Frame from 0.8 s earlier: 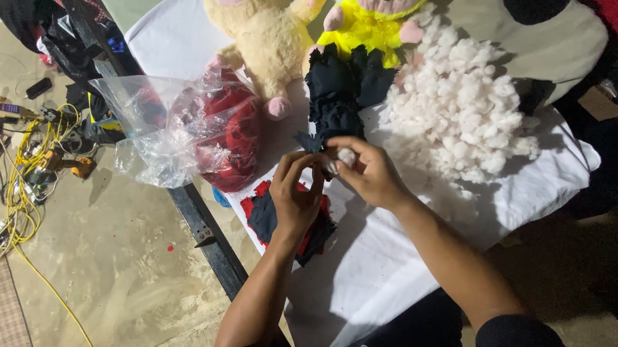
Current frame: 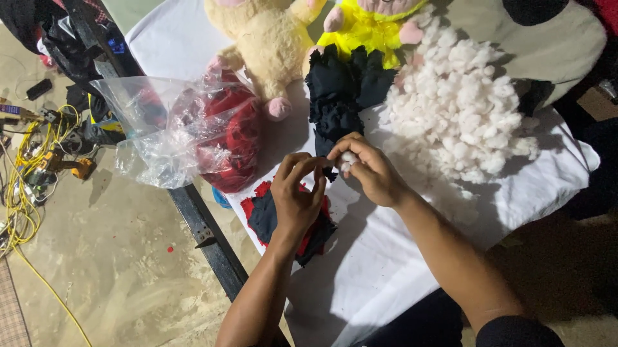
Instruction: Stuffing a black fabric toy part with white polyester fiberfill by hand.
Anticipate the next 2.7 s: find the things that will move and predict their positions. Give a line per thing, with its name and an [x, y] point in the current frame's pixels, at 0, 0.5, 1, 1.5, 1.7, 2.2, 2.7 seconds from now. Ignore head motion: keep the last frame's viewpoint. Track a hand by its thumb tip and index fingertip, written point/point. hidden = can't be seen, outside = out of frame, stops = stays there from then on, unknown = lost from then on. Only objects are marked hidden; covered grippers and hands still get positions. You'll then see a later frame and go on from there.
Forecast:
small black fabric toy part: [326, 169] [326, 165] [335, 156] [329, 154] [336, 157] [324, 164] [321, 168]
tuft of white fiberfill: [348, 159] [323, 172] hidden hidden hidden hidden hidden
left hand: [321, 168]/[326, 162] [319, 167]/[312, 157] [328, 171]/[325, 160] [331, 173]/[327, 159] [341, 184]/[344, 166] [315, 166]/[308, 151] [314, 171]/[307, 149]
right hand: [348, 168]/[333, 162] [326, 164]/[327, 159] [337, 161]/[344, 142] [337, 166]/[338, 149] [347, 162]/[350, 151] [332, 176]/[324, 168] [326, 172]/[325, 161]

